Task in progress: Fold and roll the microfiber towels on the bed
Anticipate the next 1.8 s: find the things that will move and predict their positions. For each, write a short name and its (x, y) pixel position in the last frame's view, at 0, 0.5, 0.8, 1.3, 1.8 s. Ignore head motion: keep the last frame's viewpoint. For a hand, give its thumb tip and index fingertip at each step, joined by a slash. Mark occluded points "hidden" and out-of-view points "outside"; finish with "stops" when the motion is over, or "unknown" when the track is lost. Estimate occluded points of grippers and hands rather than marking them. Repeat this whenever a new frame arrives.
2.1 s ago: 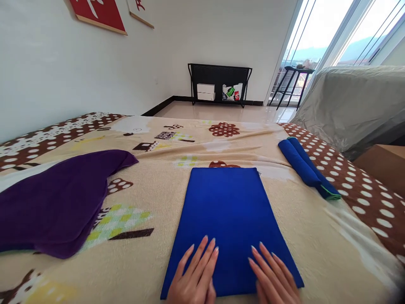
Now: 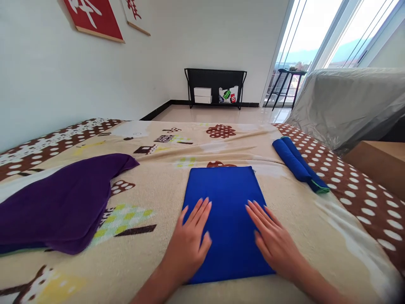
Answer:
left hand: (203, 228)/(212, 204) (204, 176)/(200, 167) (204, 175)/(200, 165) (210, 181)/(209, 172) (213, 208)/(217, 192)
right hand: (257, 231)/(245, 207) (242, 176)/(242, 167) (244, 175)/(245, 166) (245, 184)/(243, 173) (245, 206)/(238, 189)

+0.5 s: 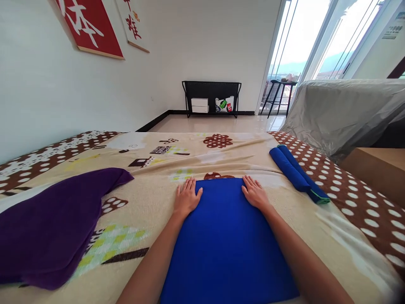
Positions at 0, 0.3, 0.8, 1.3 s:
left hand: (202, 189)/(197, 179) (202, 187)/(198, 178) (208, 194)/(207, 184) (212, 225)/(215, 207)
right hand: (241, 187)/(241, 177) (243, 187)/(243, 176) (245, 196)/(242, 184) (245, 221)/(238, 202)

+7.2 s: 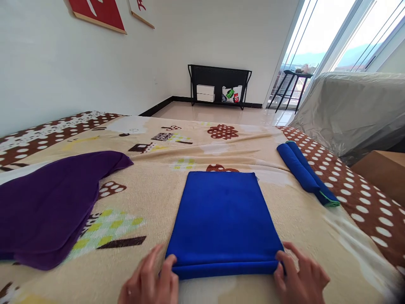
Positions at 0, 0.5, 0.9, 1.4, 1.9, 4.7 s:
blue microfiber towel: (225, 224) (224, 224) (225, 225) (224, 225) (224, 219) (225, 233)
left hand: (167, 267)/(170, 259) (197, 279)/(209, 265) (185, 275)/(188, 248) (200, 264)/(202, 238) (221, 256)/(225, 232) unknown
right hand: (284, 263)/(280, 256) (263, 276)/(249, 258) (269, 269)/(268, 243) (251, 260)/(251, 234) (231, 255)/(226, 231) (249, 276)/(236, 269)

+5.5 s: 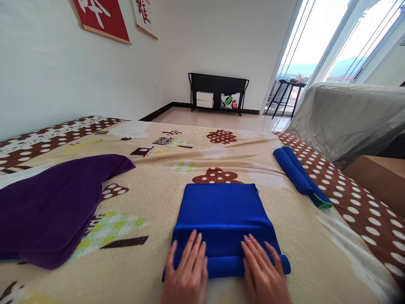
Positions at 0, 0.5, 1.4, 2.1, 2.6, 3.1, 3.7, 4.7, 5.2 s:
left hand: (203, 262)/(208, 242) (196, 254)/(202, 233) (216, 243)/(217, 221) unknown
right hand: (246, 262)/(240, 243) (249, 250)/(250, 231) (236, 240)/(234, 223) (285, 281)/(274, 263) (286, 274)/(279, 264) (251, 276)/(237, 263) (253, 266)/(246, 247) (243, 243)/(235, 229) (249, 236)/(245, 221)

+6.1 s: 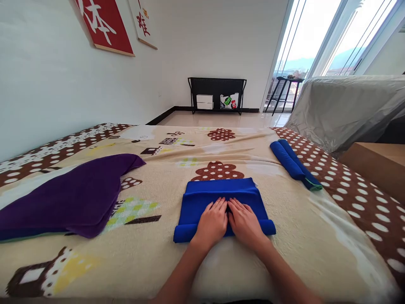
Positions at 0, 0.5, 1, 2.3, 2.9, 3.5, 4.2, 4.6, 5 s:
blue microfiber towel: (223, 206) (224, 210) (225, 211) (223, 212) (223, 208) (223, 207) (221, 217) stops
left hand: (222, 214)/(225, 203) (217, 211)/(219, 199) (213, 205)/(213, 194) (216, 195)/(217, 183) (184, 212)/(193, 199) (185, 227)/(194, 222) (188, 234)/(197, 226) (210, 242)/(219, 233) (191, 235)/(196, 222)
right hand: (236, 212)/(231, 202) (235, 210)/(230, 199) (238, 204)/(234, 194) (229, 193)/(225, 183) (265, 203)/(259, 191) (264, 227)/(255, 221) (260, 232)/(251, 224) (246, 237)/(232, 228) (256, 229)/(249, 219)

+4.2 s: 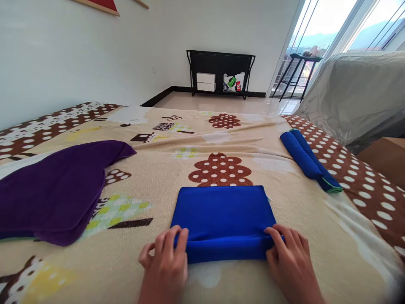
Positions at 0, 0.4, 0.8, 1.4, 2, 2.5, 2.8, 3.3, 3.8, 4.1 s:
blue microfiber towel: (223, 225) (223, 226) (224, 224) (224, 223) (223, 222) (223, 220) (224, 218) (227, 221) (222, 217) (223, 229)
left hand: (182, 248)/(194, 236) (210, 260)/(222, 248) (187, 248)/(193, 232) (189, 241)/(193, 223) (197, 233)/(201, 215) (192, 224)/(194, 204) (209, 209)/(210, 191) (190, 221)/(194, 206) (181, 243)/(192, 233) (177, 249)/(187, 253)
right hand: (271, 246)/(260, 235) (256, 256)/(239, 243) (266, 242)/(257, 228) (265, 241)/(255, 223) (251, 234)/(243, 216) (258, 218)/(250, 202) (241, 208)/(235, 192) (266, 209)/(260, 194) (266, 241)/(255, 235) (269, 247)/(261, 251)

